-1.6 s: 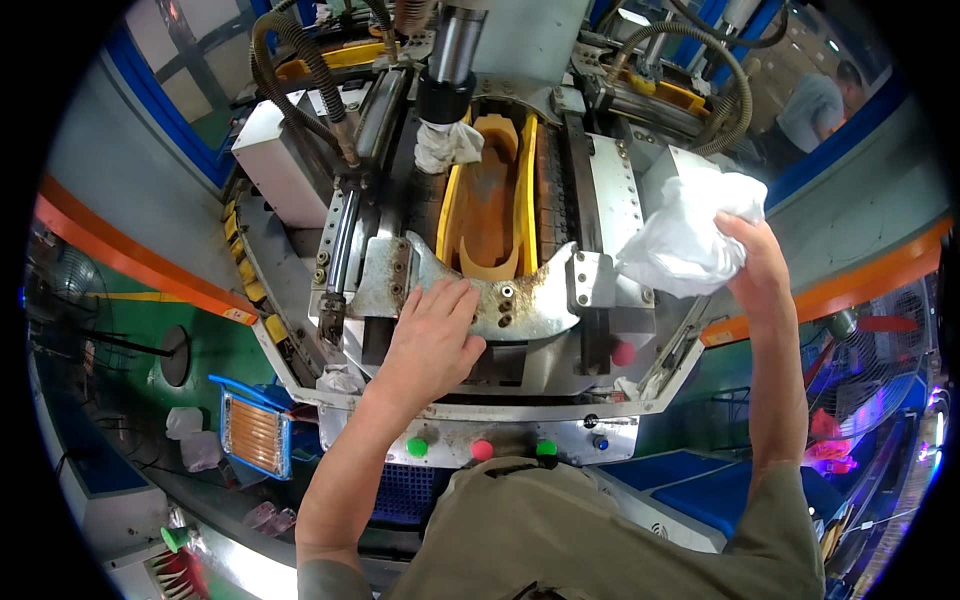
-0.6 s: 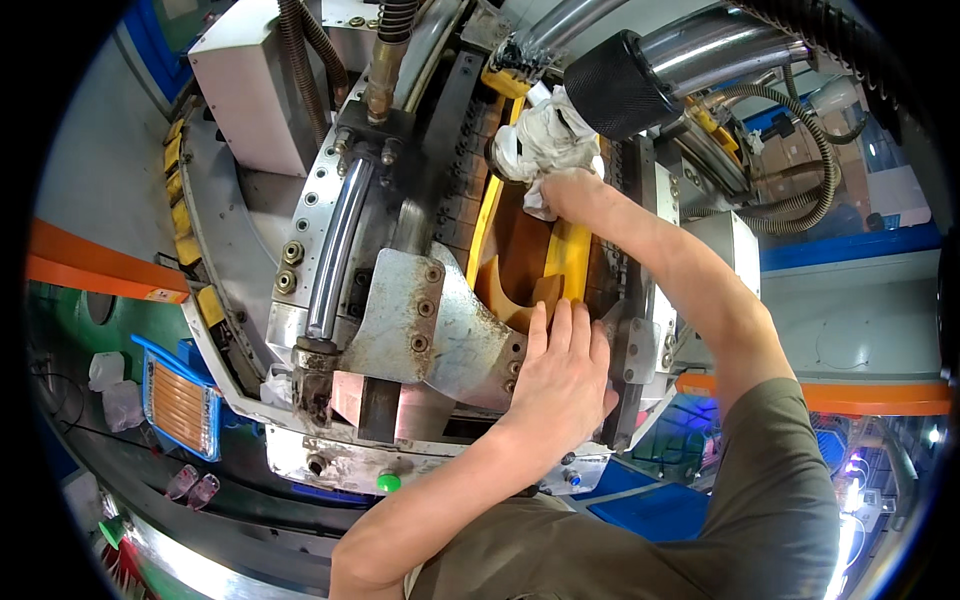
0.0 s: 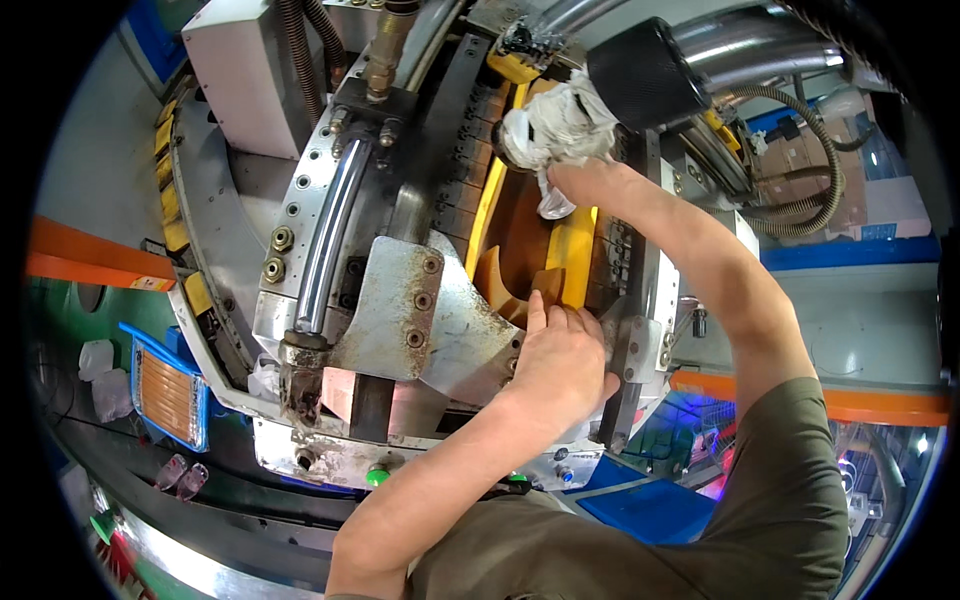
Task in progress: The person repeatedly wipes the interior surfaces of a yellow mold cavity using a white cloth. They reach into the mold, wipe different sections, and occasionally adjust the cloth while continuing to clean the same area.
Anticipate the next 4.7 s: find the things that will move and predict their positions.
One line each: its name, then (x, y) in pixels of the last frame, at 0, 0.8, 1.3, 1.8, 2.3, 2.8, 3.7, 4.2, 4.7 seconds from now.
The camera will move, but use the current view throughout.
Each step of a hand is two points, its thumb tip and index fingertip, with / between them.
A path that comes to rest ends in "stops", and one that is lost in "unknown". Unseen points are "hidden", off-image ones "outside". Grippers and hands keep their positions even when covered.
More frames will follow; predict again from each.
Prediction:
white wiping cloth: (555, 198) (519, 216) (522, 249) (509, 254) (553, 219) (498, 225) (461, 204) (496, 169) (427, 233)
left hand: (602, 374)/(579, 311) (597, 373)/(569, 313) (586, 372)/(554, 331) (583, 373)/(553, 333) (577, 371)/(549, 332) (521, 344)/(488, 331) (516, 334)/(481, 318) (479, 337)/(432, 314) (459, 343)/(417, 315)
right hand: (564, 192)/(560, 185) (538, 244)/(525, 242) (547, 282)/(545, 284) (534, 286)/(539, 279) (556, 193)/(562, 189) (497, 263)/(501, 257) (472, 237)/(463, 231) (500, 131)/(498, 135) (417, 209)/(414, 211)

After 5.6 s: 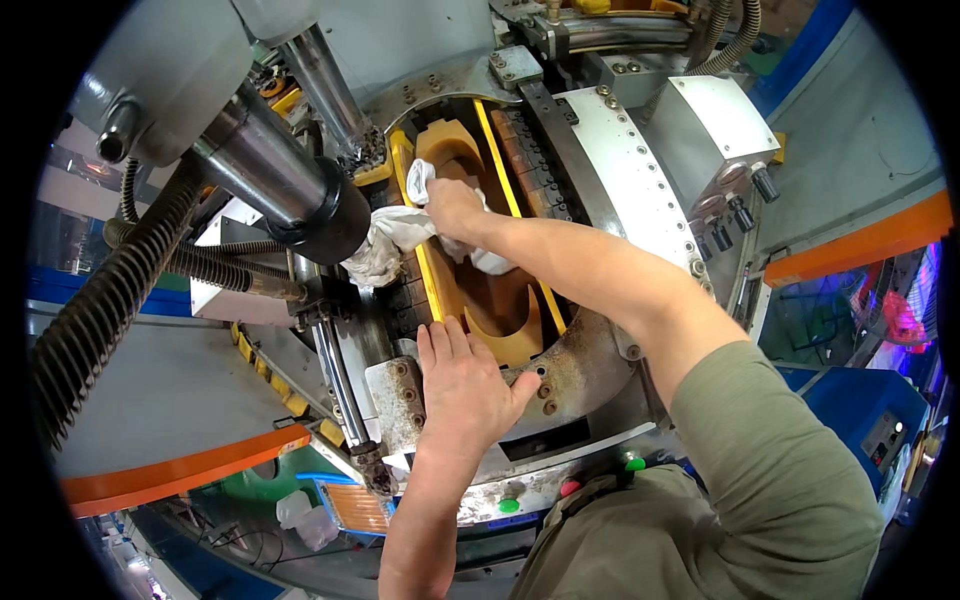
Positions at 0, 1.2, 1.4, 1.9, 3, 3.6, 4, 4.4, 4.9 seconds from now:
white wiping cloth: (473, 247) (491, 282) (444, 172) (461, 140) (499, 225) (510, 280) (698, 383) (747, 386) (761, 374)
left hand: (527, 372)/(468, 333) (525, 375)/(468, 347) (531, 373)/(471, 341) (532, 374)/(474, 339) (529, 372)/(472, 342) (513, 344)/(466, 328) (494, 346)/(458, 323) (529, 424)/(515, 378) (579, 517)/(587, 485)
right hand: (433, 203)/(434, 201) (457, 248)/(460, 246) (440, 184)/(440, 178) (446, 158)/(449, 151) (478, 198)/(478, 186) (496, 259)/(493, 248) (735, 367)/(724, 344) (789, 374)/(779, 346) (800, 363)/(791, 333)

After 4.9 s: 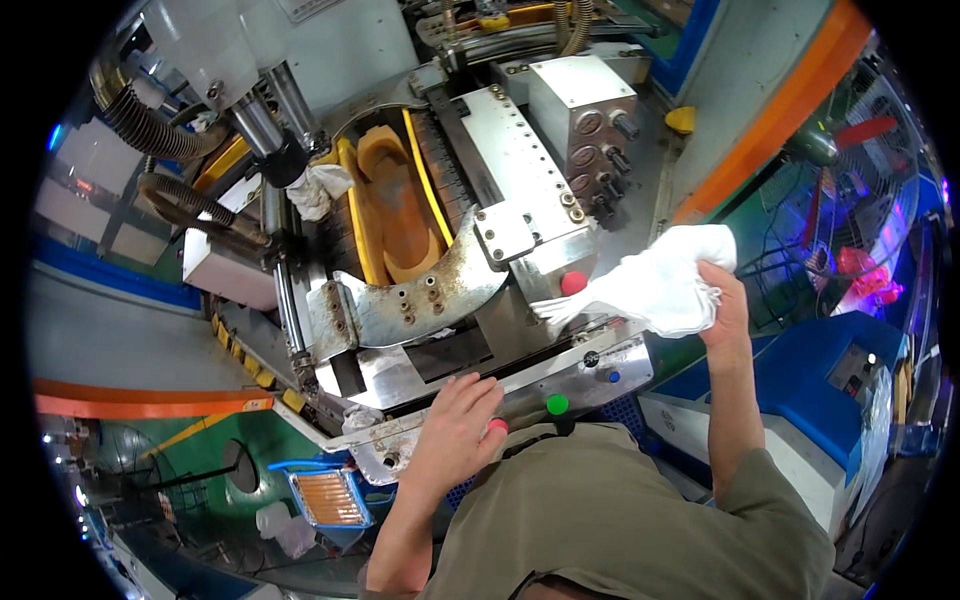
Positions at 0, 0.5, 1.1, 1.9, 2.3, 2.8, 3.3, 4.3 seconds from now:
white wiping cloth: (663, 285) (703, 277) (713, 392) (702, 445) (686, 432) (645, 415) (587, 418) (675, 259)
left hand: (500, 431)/(500, 393) (518, 430)/(518, 399) (590, 418)/(607, 383) (582, 398)/(596, 366) (584, 386)/(599, 359) (598, 430)/(632, 371) (561, 443)/(583, 390) (481, 337)/(475, 301)
right hand: (700, 266)/(685, 244) (727, 261)/(712, 244) (745, 387)/(743, 369) (727, 448)/(734, 430) (709, 435)/(716, 415) (659, 417)/(659, 388) (579, 429)/(584, 394) (701, 244)/(675, 210)

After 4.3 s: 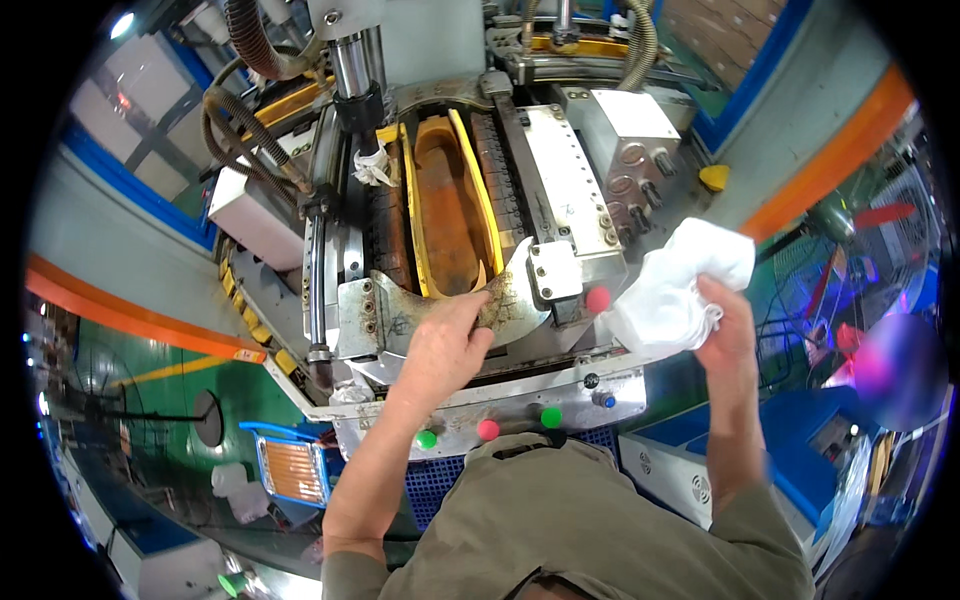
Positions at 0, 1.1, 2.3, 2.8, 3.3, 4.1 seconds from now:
white wiping cloth: (678, 292) (465, 127) (469, 215) (482, 172) (467, 192) (460, 153)
left hand: (482, 329)/(484, 294) (522, 285)/(494, 255) (537, 278)/(495, 250) (531, 284)/(492, 253) (532, 283)/(491, 254) (543, 283)/(498, 257)
right hand: (704, 282)/(685, 248) (450, 160)/(443, 161) (495, 234)/(497, 241) (477, 166)/(479, 163) (477, 195)/(473, 192) (476, 169)/(476, 172)

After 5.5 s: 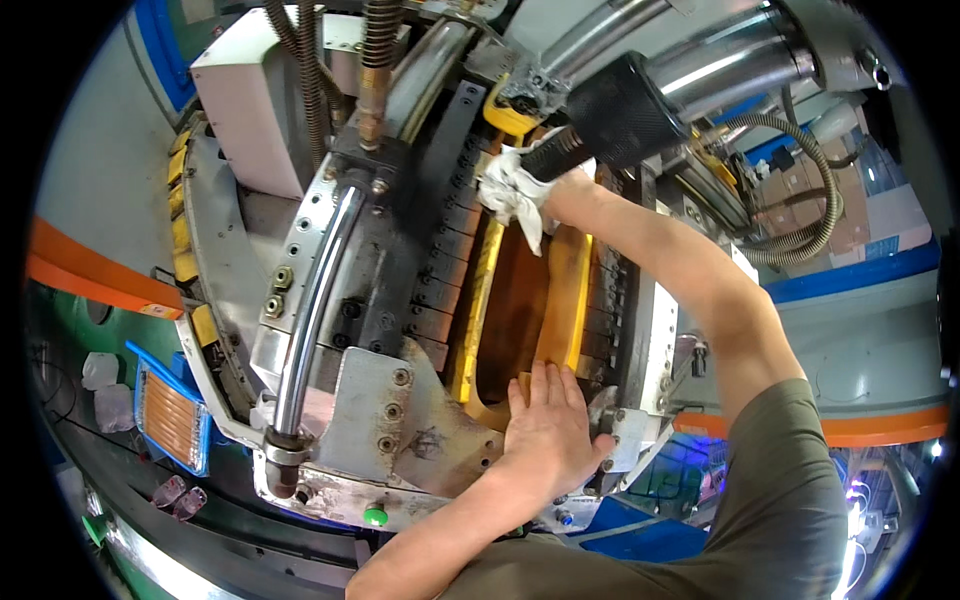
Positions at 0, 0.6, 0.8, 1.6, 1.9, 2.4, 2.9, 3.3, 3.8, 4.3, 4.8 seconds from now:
white wiping cloth: (570, 172) (527, 241) (532, 213) (502, 319) (505, 248) (503, 248) (461, 320) (491, 216) (482, 253) (457, 328) (448, 347)
left hand: (599, 435)/(558, 368) (540, 434)/(518, 374) (494, 422)/(473, 364) (501, 441)/(470, 367) (505, 436)/(477, 362) (491, 434)/(459, 365) (484, 430)/(445, 358) (482, 431)/(445, 359) (489, 432)/(452, 361) (472, 432)/(438, 359) unknown
right hand: (538, 196)/(535, 187) (525, 220)/(526, 217) (553, 186)/(548, 185) (528, 150)/(528, 157) (509, 183)/(503, 178) (513, 165)/(514, 158) (462, 290)/(456, 286) (519, 172)/(519, 175) (485, 197)/(478, 191) (446, 291)/(442, 285) (443, 310)/(443, 305)

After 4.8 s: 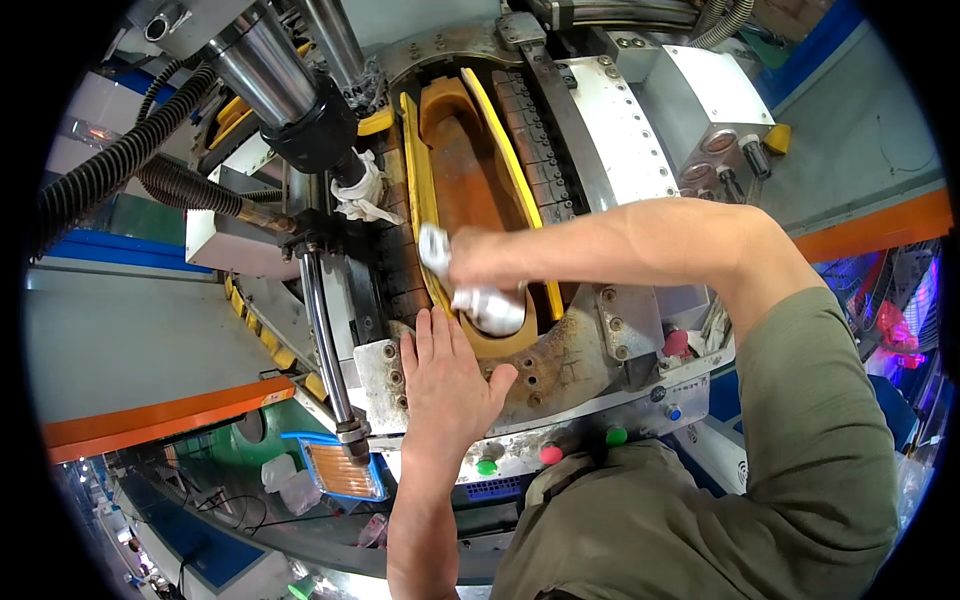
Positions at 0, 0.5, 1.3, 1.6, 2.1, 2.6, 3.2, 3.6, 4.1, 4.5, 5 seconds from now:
white wiping cloth: (477, 297) (487, 293) (508, 176) (511, 168) (507, 163) (526, 175) (556, 242) (543, 211) (507, 218) (520, 244) (517, 235)
right hand: (453, 271)/(459, 265) (457, 280)/(461, 273) (491, 152)/(491, 135) (504, 133)/(494, 128) (514, 121)/(491, 122) (540, 135)/(501, 133) (572, 223)/(518, 200) (560, 178)/(532, 167) (521, 252)/(506, 254) (555, 300)/(559, 291) (520, 220)/(514, 217)

